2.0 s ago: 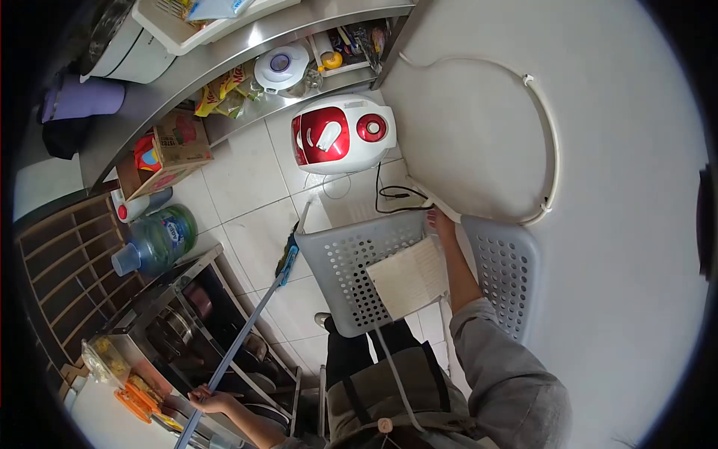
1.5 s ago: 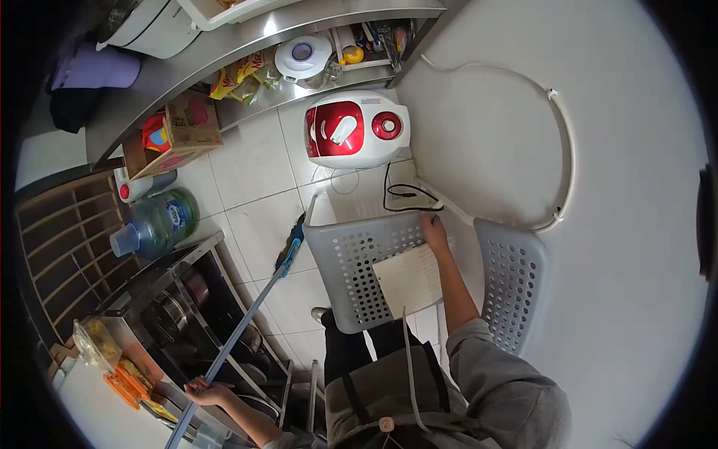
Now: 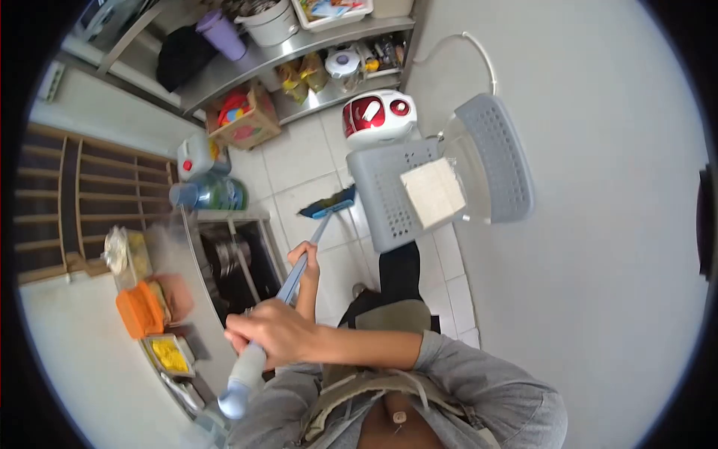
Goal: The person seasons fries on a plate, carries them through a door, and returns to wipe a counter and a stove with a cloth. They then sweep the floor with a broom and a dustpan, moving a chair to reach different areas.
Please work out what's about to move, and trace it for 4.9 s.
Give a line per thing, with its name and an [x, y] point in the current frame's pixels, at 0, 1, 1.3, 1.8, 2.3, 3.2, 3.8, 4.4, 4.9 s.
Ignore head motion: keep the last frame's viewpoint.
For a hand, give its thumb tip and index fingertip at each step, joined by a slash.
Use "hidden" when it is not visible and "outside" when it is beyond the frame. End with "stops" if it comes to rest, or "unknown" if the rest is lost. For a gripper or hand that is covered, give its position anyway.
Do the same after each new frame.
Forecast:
blue broom with long pale blue handle: [303, 260] [390, 386] [370, 358] [397, 389] [363, 346] [390, 419] [392, 434] [451, 435] [461, 400]
left hand: [312, 242]/[310, 254] [409, 350]/[401, 359] [379, 331]/[374, 338] [415, 362]/[410, 372] [377, 335]/[371, 336] [409, 396]/[406, 399] [413, 406]/[410, 408] [481, 412]/[474, 414] [488, 379]/[483, 379]
right hand: [235, 334]/[253, 333] [448, 448]/[457, 443] [424, 414]/[430, 411] [467, 443]/[472, 434] [427, 374]/[426, 372] outside outside outside outside

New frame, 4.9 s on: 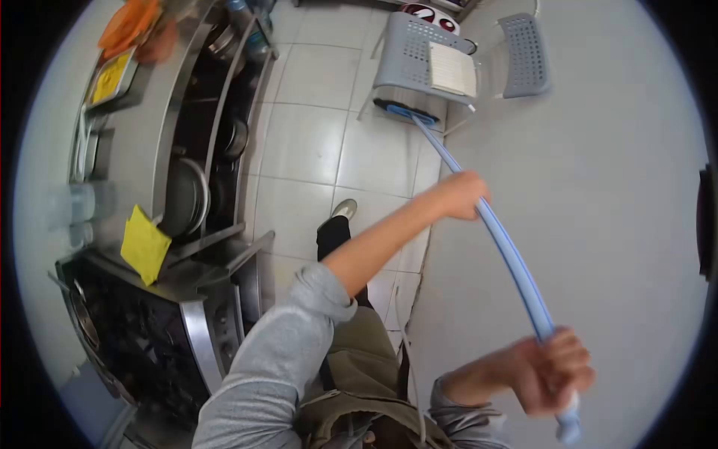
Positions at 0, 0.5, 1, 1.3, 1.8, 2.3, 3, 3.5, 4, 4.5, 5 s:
blue broom with long pale blue handle: [462, 180] [455, 117] [536, 178] [548, 118] [526, 241] [510, 296] [443, 395] [405, 394] [415, 421] [341, 380] [363, 405]
left hand: [485, 218]/[478, 217] [450, 140]/[446, 139] [496, 240]/[488, 228] [509, 170]/[505, 162] [457, 285]/[456, 278] [450, 345]/[449, 339] [386, 402]/[389, 391] [363, 364]/[366, 356] [386, 401]/[392, 397] [298, 323]/[302, 320] [346, 362]/[344, 363]
right hand: [568, 402]/[557, 396] [498, 192]/[491, 208] [668, 181]/[656, 216] [694, 197]/[681, 237] [650, 259]/[634, 293] unknown

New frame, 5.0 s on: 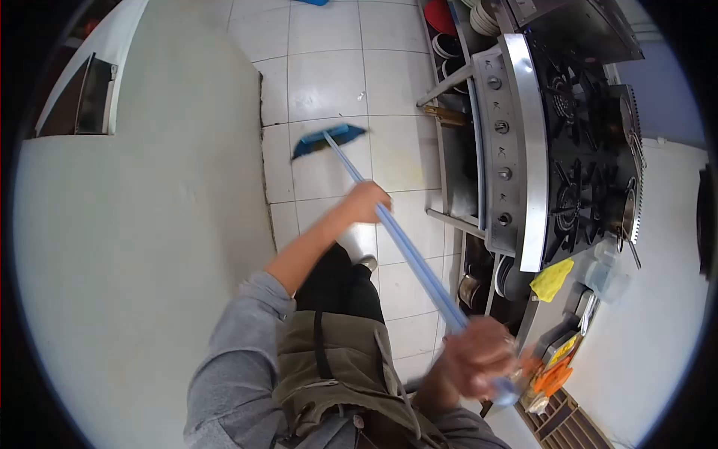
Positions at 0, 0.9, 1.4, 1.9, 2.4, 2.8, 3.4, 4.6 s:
blue broom with long pale blue handle: [374, 202] [455, 179] outside outside outside outside outside outside
left hand: [385, 216]/[386, 211] [467, 208]/[465, 208] [390, 41]/[383, 44] outside/[400, 0] [325, 1]/[317, 3] outside outside outside
right hand: [487, 368]/[482, 368] [634, 283]/[622, 286] outside unknown

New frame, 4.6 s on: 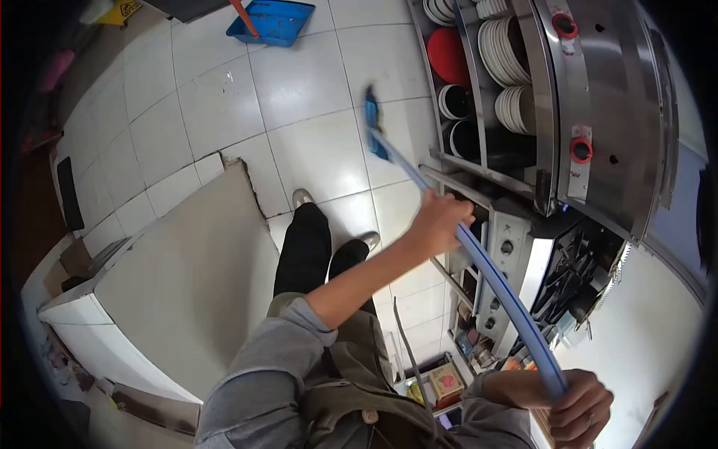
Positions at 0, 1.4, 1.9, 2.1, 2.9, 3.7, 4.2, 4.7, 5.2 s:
blue broom with long pale blue handle: [445, 210] [309, 205] [478, 152] [445, 117] [461, 130] [426, 22] [298, 19] outside outside
blue dustpan with long orange handle: [254, 27] [254, 27] [254, 27] [254, 27] [254, 27] [254, 34] [151, 94] [111, 100] [149, 107]
left hand: [465, 222]/[457, 222] [343, 194]/[329, 198] [486, 153]/[483, 150] [462, 129]/[455, 124] [519, 183]/[514, 185] outside unknown
right hand: outside/[562, 432] [552, 398]/[546, 391] [629, 369]/[625, 356] unknown

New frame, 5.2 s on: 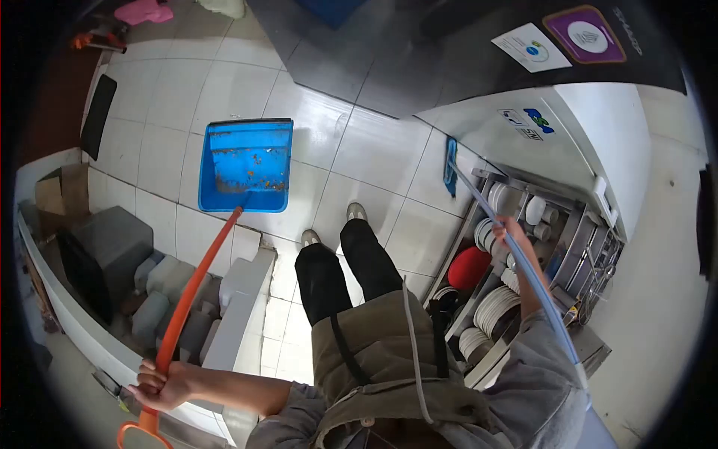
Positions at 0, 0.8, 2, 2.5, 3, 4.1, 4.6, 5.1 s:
blue broom with long pale blue handle: [499, 224] [351, 114] [339, 78] [271, 2] [218, 59] [170, 44] [174, 38] [137, 56]
blue dustpan with long orange handle: [238, 211] [232, 232] [221, 218] [212, 209] [210, 202] [266, 192] [250, 164] [212, 134]
left hand: [130, 385]/[156, 393] [128, 352]/[158, 351] [82, 335]/[113, 349] unknown
right hand: [498, 215]/[501, 224] [351, 108]/[357, 110] [348, 72]/[348, 77] outside/[279, 0] [215, 57]/[223, 69] [167, 44]/[173, 50] [171, 48]/[174, 47] [134, 58]/[136, 56]

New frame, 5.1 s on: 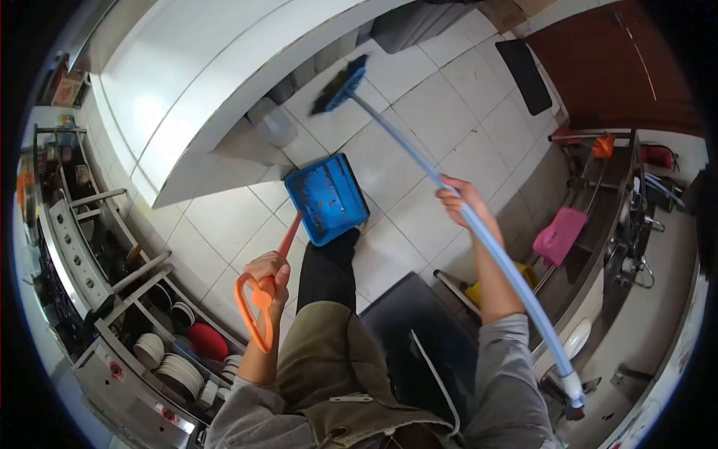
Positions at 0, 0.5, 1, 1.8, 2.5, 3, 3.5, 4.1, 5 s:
blue broom with long pale blue handle: [443, 185] [438, 155] [451, 93] [462, 105] [495, 147] [495, 152] [437, 194] [556, 214] [402, 269]
blue dustpan with long orange handle: [301, 216] [357, 141] [372, 131] [415, 135] [370, 179] [335, 228] [306, 248] [331, 192] [472, 63]
left hand: [287, 266]/[275, 281] [353, 187]/[347, 201] [367, 178]/[364, 196] [401, 182]/[404, 207] [365, 256]/[368, 279] [310, 309]/[320, 331] [275, 339]/[281, 358] [314, 263]/[308, 287] [361, 133]/[372, 205]
right hand: [444, 178]/[445, 183] [433, 142]/[424, 146] [444, 82]/[442, 88] [455, 93]/[445, 97] [501, 150]/[486, 144] [498, 158]/[488, 148] [444, 202]/[429, 187] [559, 220]/[553, 207] [396, 272]/[382, 261]

